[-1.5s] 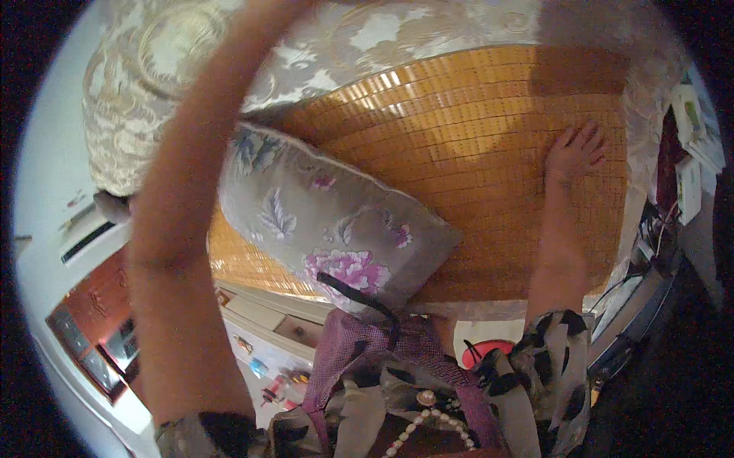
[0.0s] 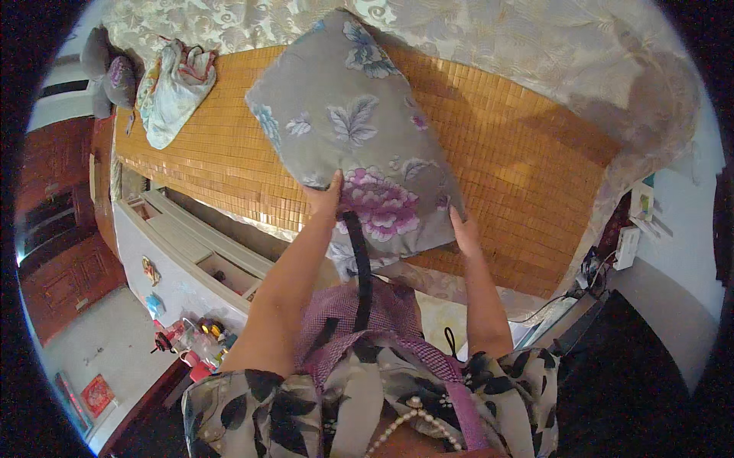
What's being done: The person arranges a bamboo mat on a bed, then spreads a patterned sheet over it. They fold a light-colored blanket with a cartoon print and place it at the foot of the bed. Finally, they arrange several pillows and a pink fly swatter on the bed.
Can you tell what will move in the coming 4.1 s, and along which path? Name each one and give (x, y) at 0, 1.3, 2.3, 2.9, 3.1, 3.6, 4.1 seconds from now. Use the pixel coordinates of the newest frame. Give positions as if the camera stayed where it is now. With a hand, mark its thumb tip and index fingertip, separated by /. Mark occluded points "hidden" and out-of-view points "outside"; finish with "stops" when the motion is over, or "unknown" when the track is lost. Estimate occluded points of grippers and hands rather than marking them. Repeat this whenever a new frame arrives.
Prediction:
gray floral pillow: (358, 143) (456, 89) (362, 81) stops
pale blue blanket with red trim: (183, 92) (183, 92) (183, 92) (198, 108) (204, 107) (180, 105) (155, 104)
left hand: (338, 172)/(304, 175) (322, 252)/(328, 248) (175, 201)/(180, 203) (159, 182)/(167, 179) (159, 176)/(168, 174) (163, 179)/(171, 182) (133, 171)/(137, 170)
right hand: (451, 205)/(459, 199) (454, 178)/(463, 160) (237, 140)/(255, 124) (236, 104)/(257, 92) (242, 96)/(263, 83) unknown

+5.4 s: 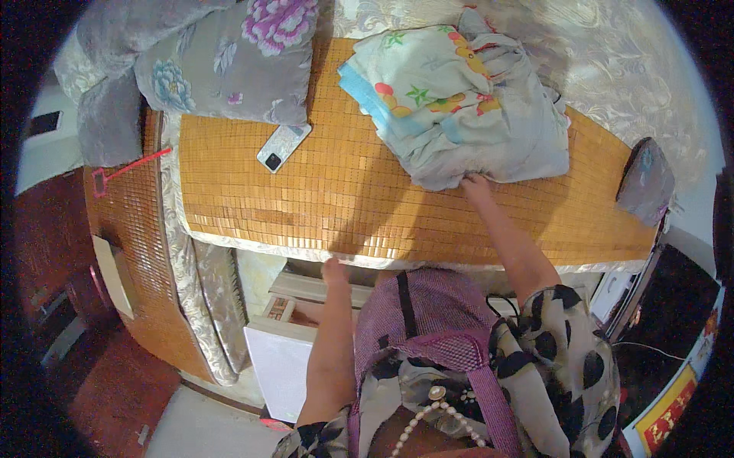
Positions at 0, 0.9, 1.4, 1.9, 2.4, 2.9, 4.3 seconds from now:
cartoon print towel with blue edge: (422, 92) (498, 131) (485, 131) (462, 132) (452, 181) (445, 186) (479, 115)
pale blue blanket with red trim: (499, 132) (527, 55) stops
left hand: (332, 254)/(334, 254) (382, 250)/(380, 249) (428, 159)/(421, 162) (435, 177)/(422, 171) (407, 186)/(404, 147) (410, 179)/(423, 158) (458, 177)/(444, 160)
right hand: (458, 177)/(460, 171) (576, 128)/(567, 116) (543, 108)/(542, 103) (490, 120)/(496, 104) (427, 237)/(415, 224) (455, 237)/(455, 221) (513, 87)/(530, 86)

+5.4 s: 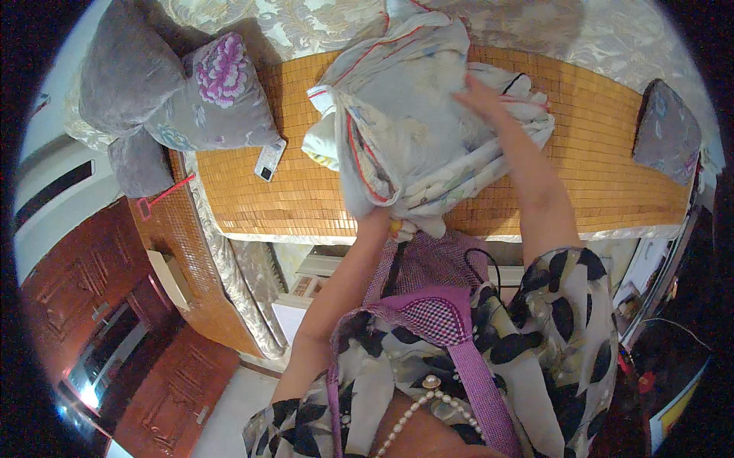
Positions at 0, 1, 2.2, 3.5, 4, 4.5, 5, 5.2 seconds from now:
cartoon print towel with blue edge: (327, 143) (445, 182) (370, 97) stops
pale blue blanket with red trim: (419, 126) (467, 117) outside stops
left hand: (391, 188)/(369, 171) (387, 168)/(349, 138) (276, 168)/(278, 166) unknown
right hand: (453, 94)/(461, 78) (473, 228)/(472, 228) (428, 160)/(447, 157) unknown

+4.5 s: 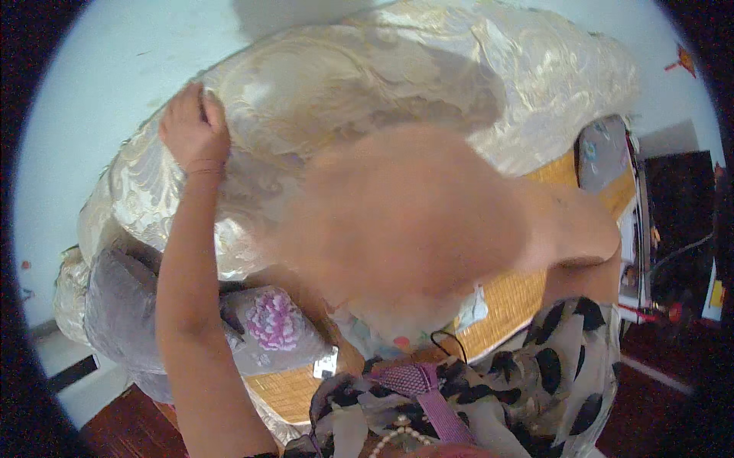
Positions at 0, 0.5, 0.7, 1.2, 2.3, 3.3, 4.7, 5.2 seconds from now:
left hand: (216, 98)/(206, 85) (232, 90)/(221, 76) (233, 93)/(222, 77) (236, 91)/(225, 76) (240, 85)/(229, 74) (238, 79)/(233, 84) unknown
right hand: (350, 276)/(300, 267) (497, 29)/(508, 28) (494, 17)/(506, 18) (480, 9)/(489, 5) (428, 21)/(441, 21) (445, 23)/(441, 11) (240, 84)/(243, 60) unknown

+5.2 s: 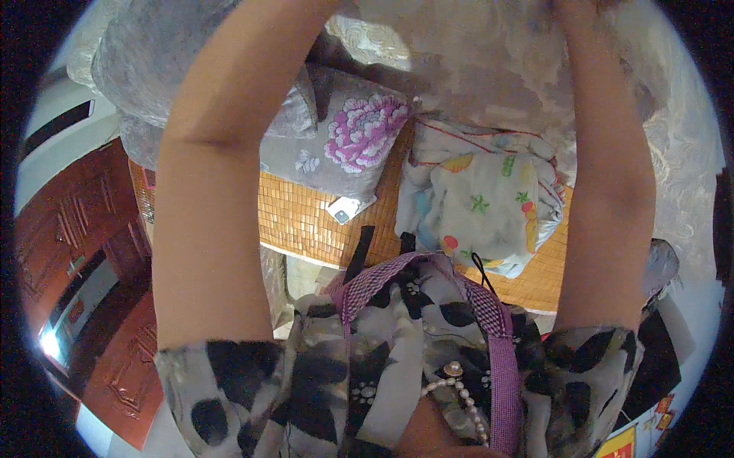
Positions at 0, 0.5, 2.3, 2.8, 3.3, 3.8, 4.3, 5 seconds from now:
gray floral pillow with plain plush back: (161, 57) (161, 57) (161, 57) (161, 57) (191, 19) (187, 180) (189, 250) (267, 82)

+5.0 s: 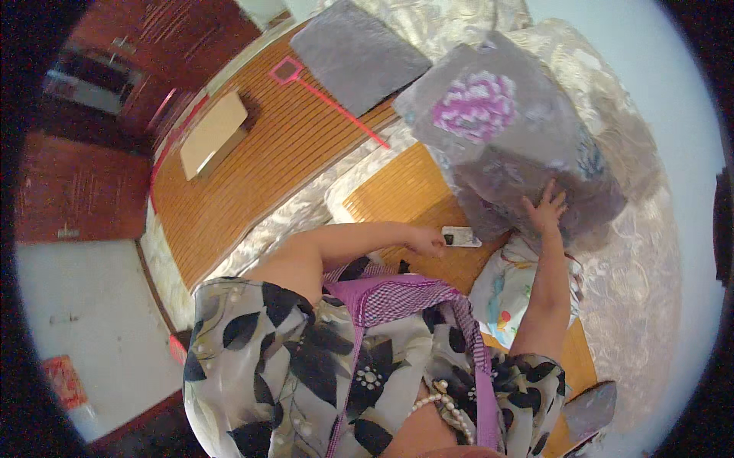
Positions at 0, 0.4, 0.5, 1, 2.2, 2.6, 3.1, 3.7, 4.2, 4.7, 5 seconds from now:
gray floral pillow with plain plush back: (516, 137) (519, 131) (517, 131) (528, 138) (511, 128) (503, 132) (510, 111) stops
left hand: (441, 252)/(441, 247) (412, 240)/(414, 233) (408, 236)/(415, 229) (122, 176)/(127, 166) (256, 132)/(264, 136) (260, 69)/(266, 70) outside outside outside outside outside
right hand: (532, 194)/(552, 177) (534, 166)/(560, 151) (533, 171)/(558, 154) (538, 184)/(556, 181) (481, 79)/(502, 66) (463, 89)/(489, 72) (489, 87)/(507, 75) (554, 38)/(566, 34) (553, 38)/(563, 32) (557, 40)/(567, 37) (559, 41)/(569, 40)

